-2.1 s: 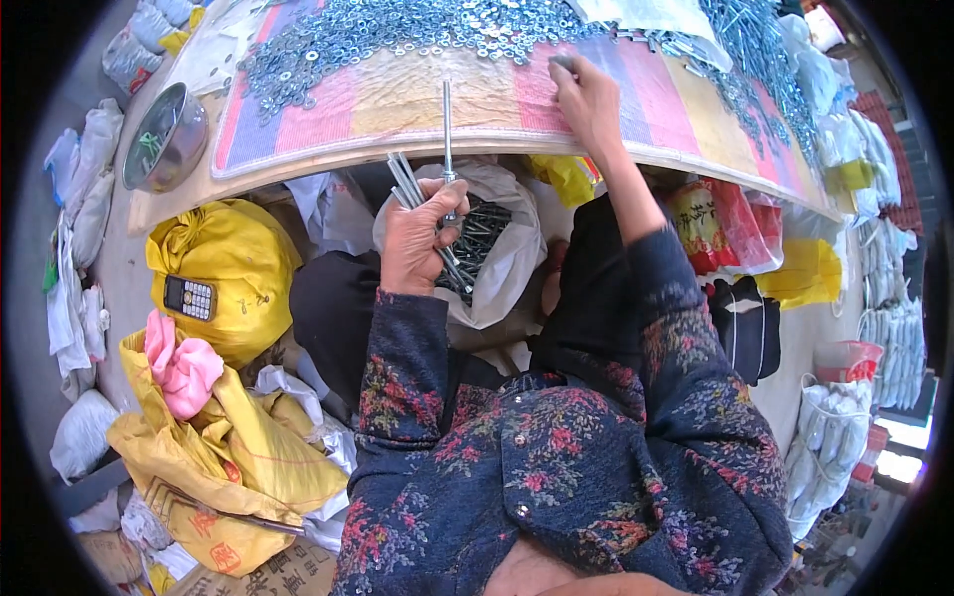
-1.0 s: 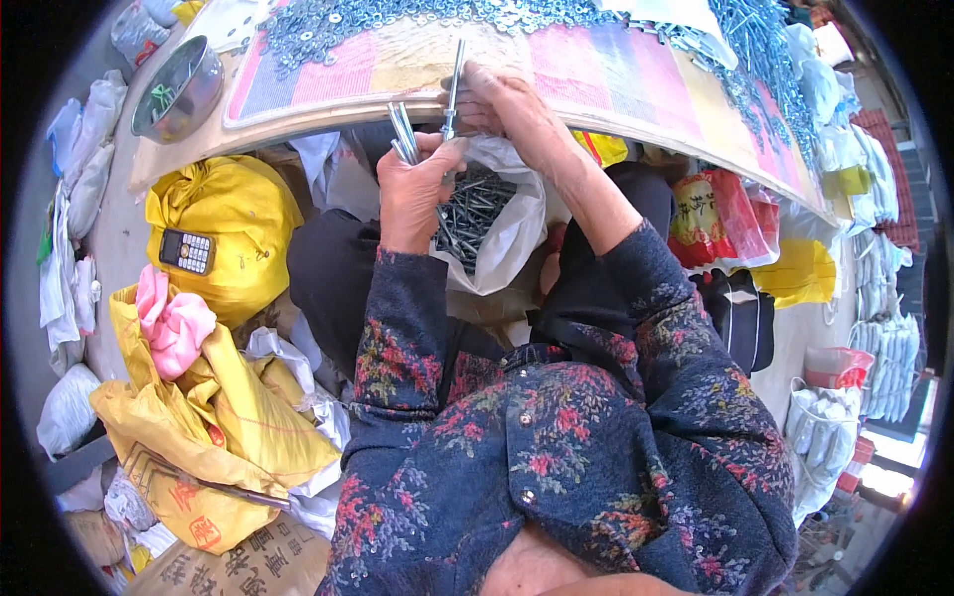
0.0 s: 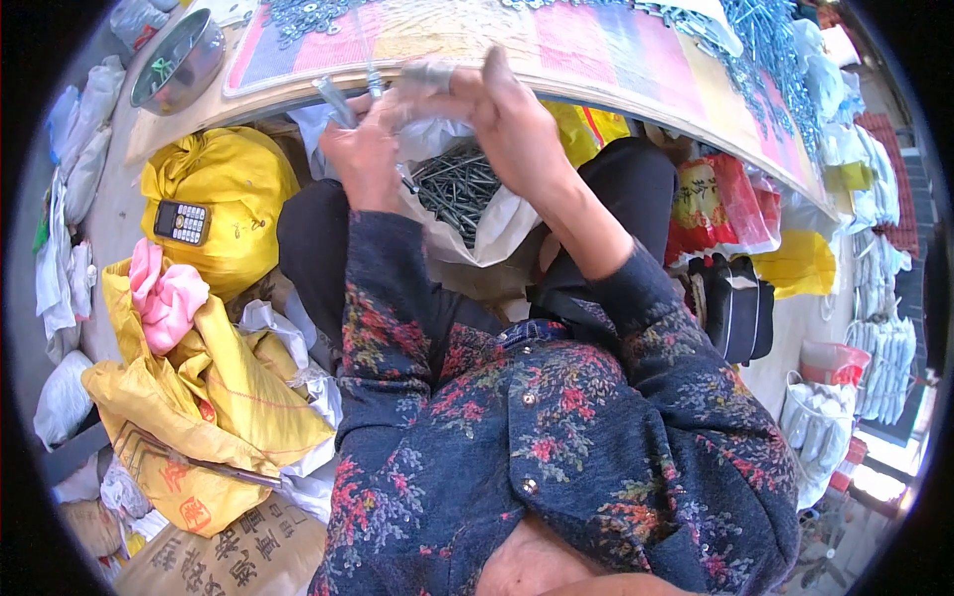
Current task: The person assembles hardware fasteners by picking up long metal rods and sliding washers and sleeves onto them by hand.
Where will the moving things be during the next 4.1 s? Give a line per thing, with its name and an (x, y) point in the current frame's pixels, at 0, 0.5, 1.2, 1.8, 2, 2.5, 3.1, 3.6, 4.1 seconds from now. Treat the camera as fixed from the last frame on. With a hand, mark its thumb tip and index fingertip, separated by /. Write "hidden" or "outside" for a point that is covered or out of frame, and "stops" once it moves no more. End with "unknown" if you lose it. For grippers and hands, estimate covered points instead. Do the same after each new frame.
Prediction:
bunch of long metal rods: (346, 113) (402, 152) (432, 128) (482, 145) (482, 140) (488, 140) (464, 120) (465, 126) (470, 128)
long metal rod: (373, 74) (423, 80) hidden hidden hidden hidden hidden hidden hidden
short metal sleeve: hidden hidden hidden hidden hidden hidden (558, 42) (553, 20) (527, 53)
left hand: (399, 93)/(392, 92) (430, 112)/(430, 110) (459, 143)/(463, 153) (510, 129)/(519, 146) (507, 126)/(516, 146) (525, 136)/(535, 143) (500, 123)/(509, 140) (497, 130)/(505, 145) (502, 133)/(507, 152)
right hand: (495, 45)/(428, 63) (464, 61)/(441, 58) (462, 115)/(463, 112) (537, 48)/(528, 64) (582, 27)/(569, 43) (632, 8)/(637, 8) (572, 28)/(562, 41) (548, 23)/(553, 29) (531, 34)/(516, 43)

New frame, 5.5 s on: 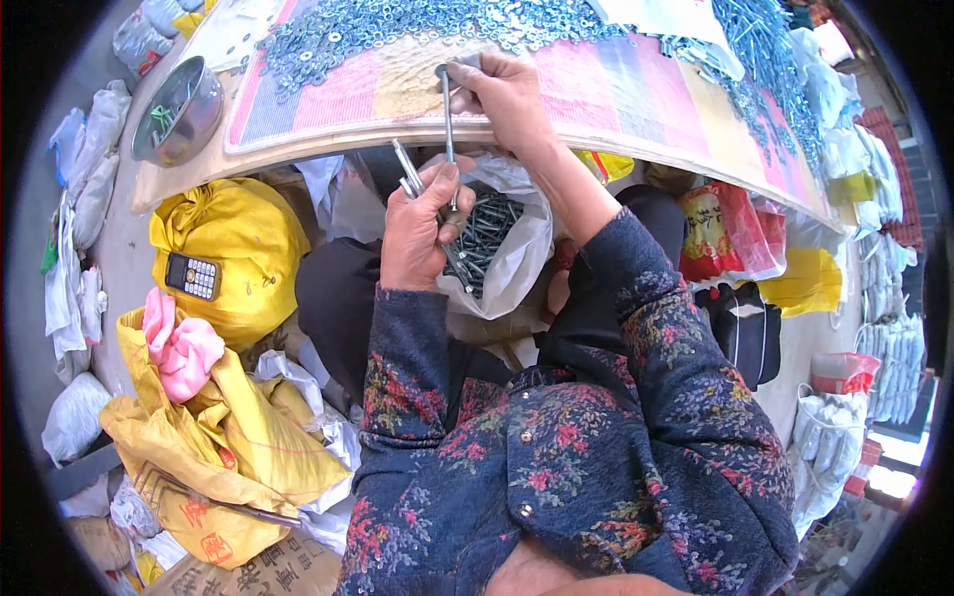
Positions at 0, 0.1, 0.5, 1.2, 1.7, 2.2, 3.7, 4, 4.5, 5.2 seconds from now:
bunch of long metal rods: (423, 201) (422, 200) (413, 186) (463, 206) (450, 198) (462, 197) (401, 179) (404, 177) (380, 170) (400, 180)
long metal rod: (449, 137) (449, 137) (432, 123) (497, 137) (490, 134) (507, 140) (432, 142) (432, 148) (409, 149) (439, 141)
left hand: (451, 165)/(466, 167) (448, 161)/(465, 165) (436, 146)/(451, 148) (498, 170)/(504, 183) (493, 175)/(491, 174) (503, 180)/(501, 180) (436, 165)/(429, 167) (420, 160)/(418, 160) (416, 172)/(412, 167) (436, 188)/(423, 181)
right hand: (449, 74)/(450, 79) (448, 90)/(447, 86) (447, 28)/(454, 22) (507, 80)/(506, 89) (572, 39)/(586, 41) (528, 76)/(529, 84) (507, 103)/(434, 115) (475, 118)/(430, 131) (418, 192)/(406, 177) (430, 173)/(434, 165)

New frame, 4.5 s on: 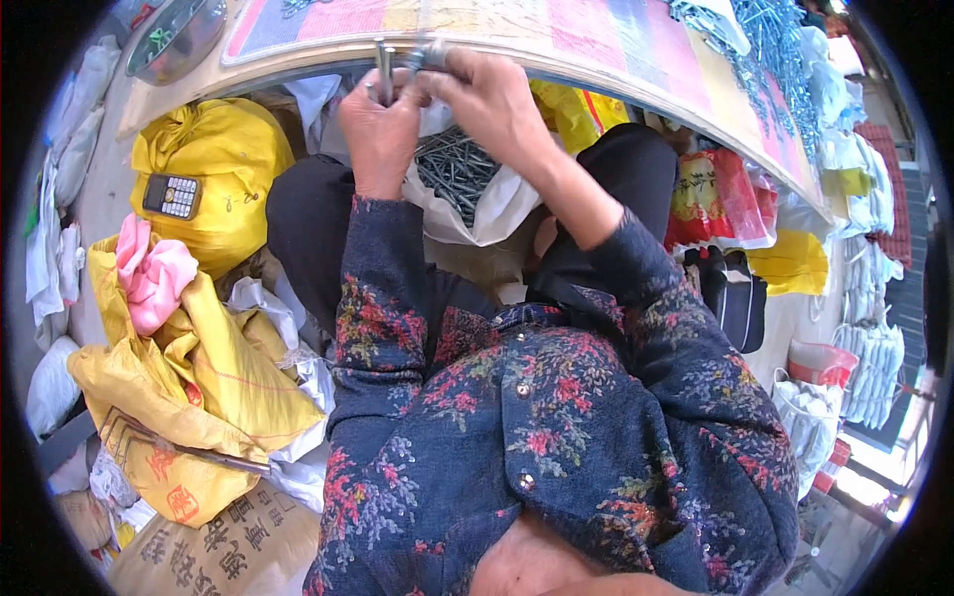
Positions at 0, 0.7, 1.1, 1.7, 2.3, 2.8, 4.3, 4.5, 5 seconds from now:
bunch of long metal rods: (385, 77) (403, 89) (434, 93) (490, 112) (524, 126) (512, 126) (345, 122) (341, 126) (390, 112)
long metal rod: (419, 54) (449, 52) hidden hidden hidden hidden hidden hidden hidden
long metal rod: hidden hidden hidden hidden (546, 99) (540, 95) (353, 60) (344, 58) (419, 46)
left hand: (421, 81)/(417, 78) (441, 98)/(427, 93) (465, 109)/(466, 115) (524, 119)/(526, 132) (538, 111)/(544, 138) (534, 110)/(547, 130) (375, 78)/(383, 75) (362, 79)/(369, 77) (427, 76)/(436, 78)
right hand: (426, 88)/(415, 76) (437, 79)/(440, 76) (447, 80)/(451, 83) (496, 86)/(485, 88) (601, 24)/(594, 34) (660, 4)/(662, 17) outside outside outside/(407, 15)

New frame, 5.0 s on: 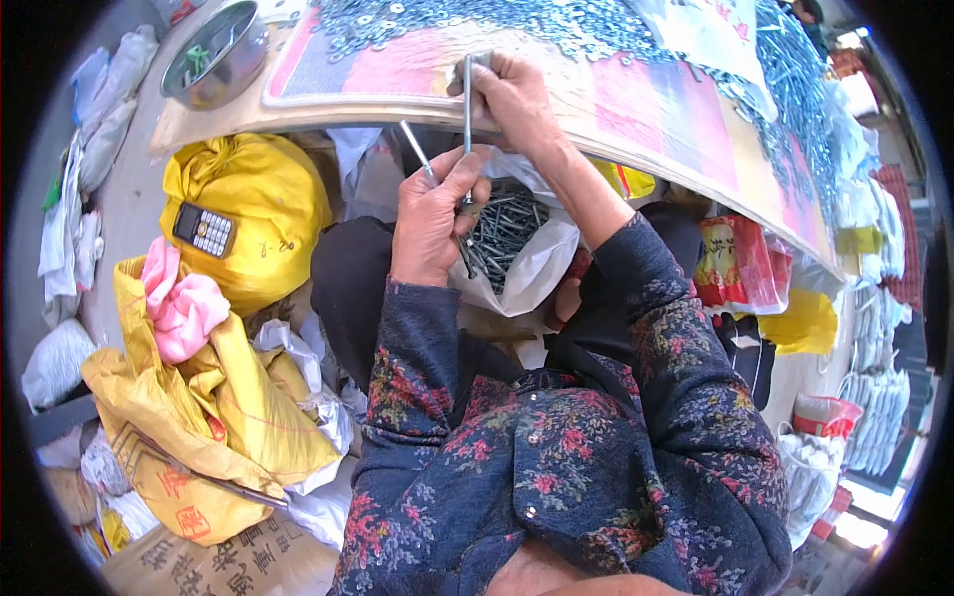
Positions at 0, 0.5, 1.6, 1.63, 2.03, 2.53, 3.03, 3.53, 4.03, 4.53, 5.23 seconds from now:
bunch of long metal rods: (435, 186) (418, 187) (488, 192) (490, 190) (496, 184) (505, 197) (465, 192) (429, 156) (467, 162) (455, 213) (494, 183)
long metal rod: (468, 119) (429, 119) (531, 147) (537, 142) (550, 134) (559, 145) (495, 130) (465, 101) (520, 119) (493, 141) hidden
left hand: (475, 155)/(482, 154) (446, 139)/(461, 142) (536, 175)/(530, 176) (537, 174)/(532, 175) (546, 177)/(542, 177) (548, 188)/(544, 193) (511, 174)/(509, 174) (485, 140)/(478, 142) (505, 157)/(499, 152) (498, 180)/(502, 177) (517, 215)/(509, 197)
right hand: (466, 63)/(456, 78) (452, 116)/(445, 105) (558, 88)/(560, 86) (565, 91)/(564, 85) (619, 53)/(628, 58) (581, 81)/(586, 98) (496, 141)/(501, 145) (594, 118)/(511, 101) (564, 99)/(498, 101) (490, 153)/(465, 144) (509, 172)/(502, 170)

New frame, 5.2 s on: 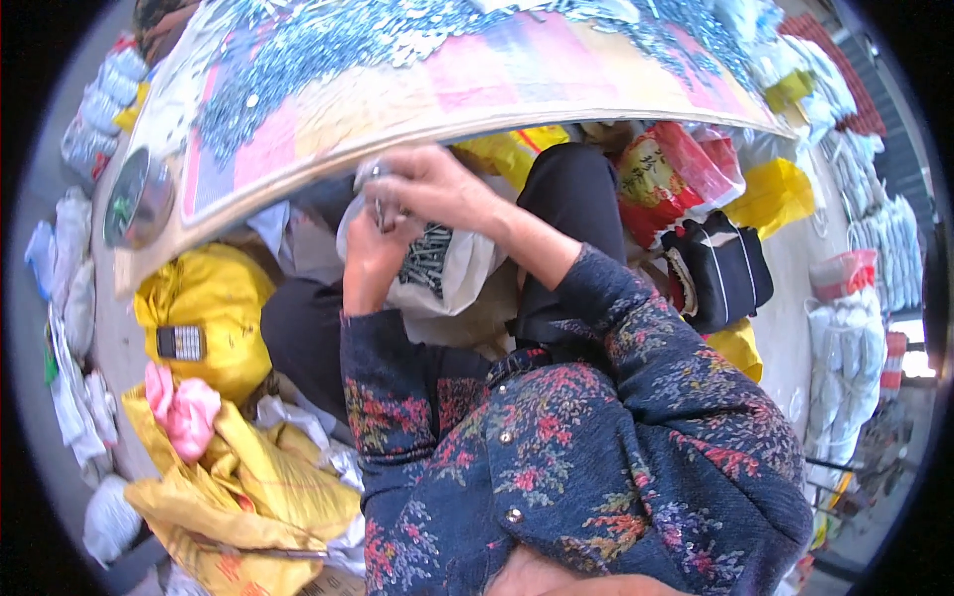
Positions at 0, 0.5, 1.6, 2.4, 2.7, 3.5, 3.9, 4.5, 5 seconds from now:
bunch of long metal rods: (380, 206) (382, 218) (394, 211) (375, 235) (364, 218) (339, 257) (353, 250) (343, 247) (362, 232)
long metal rod: hidden (417, 166) (431, 163) (340, 152) (377, 160) (298, 188) (314, 173) (318, 176) (349, 157)
left hand: (411, 223)/(400, 211) (407, 196)/(426, 214) (427, 191)/(440, 205) (363, 175)/(374, 171) (393, 184)/(400, 182) (315, 200)/(328, 195) (330, 189)/(343, 186) (337, 190)/(349, 188) (366, 179)/(377, 176)
right hand: (373, 191)/(371, 192) (503, 37)/(504, 43) (429, 129)/(427, 126) (501, 26)/(514, 27) (419, 72)/(419, 81) (315, 170)/(299, 162) (304, 92)/(301, 82) (316, 76)/(323, 69) (335, 93)/(347, 98)

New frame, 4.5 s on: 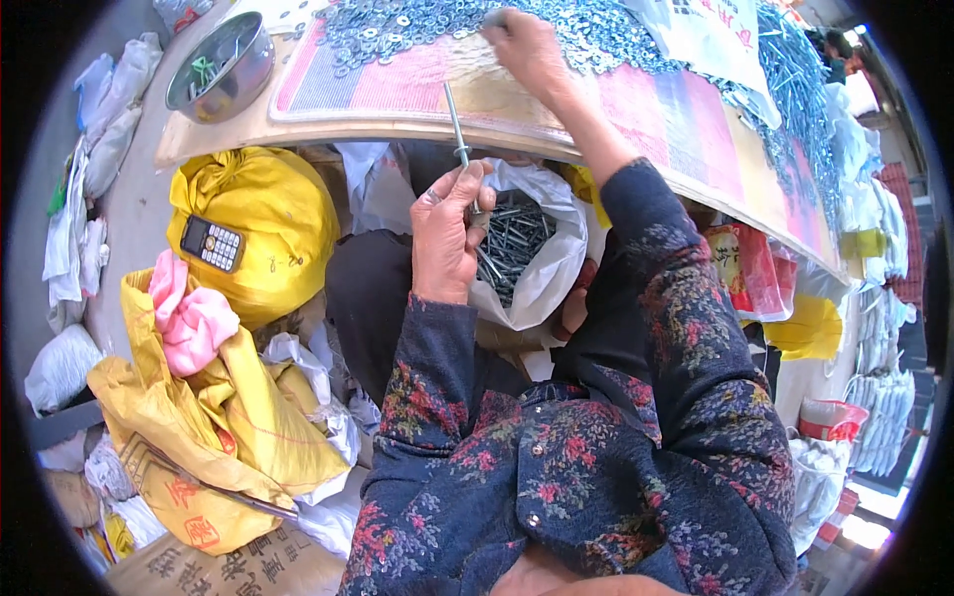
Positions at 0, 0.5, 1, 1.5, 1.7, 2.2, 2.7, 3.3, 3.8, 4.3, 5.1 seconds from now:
bunch of long metal rods: (455, 226) (479, 219) (519, 250) (536, 238) (534, 237) (509, 218) (523, 239) (525, 245) (488, 226) (449, 193) (459, 196)
long metal rod: (459, 140) (498, 137) (547, 153) (566, 145) (565, 144) (541, 143) (556, 157) (567, 164) (519, 140) (477, 122) (512, 134)
left hand: (477, 166)/(485, 167) (510, 169)/(517, 170) (547, 192)/(555, 199) (563, 184)/(565, 188) (564, 184)/(564, 186) (545, 178)/(541, 181) (559, 195)/(553, 193) (561, 204)/(555, 201) (518, 181)/(516, 181) (486, 162)/(482, 161) (502, 171)/(497, 168)
right hand: (484, 31)/(489, 26) (505, 60)/(510, 71) (563, 88)/(557, 105) (585, 83)/(569, 94) (590, 83)/(576, 92) (595, 150)/(585, 136) (649, 70)/(654, 70) (596, 108)/(594, 116) (531, 122)/(524, 129) (581, 152)/(514, 145) (573, 131)/(519, 127)

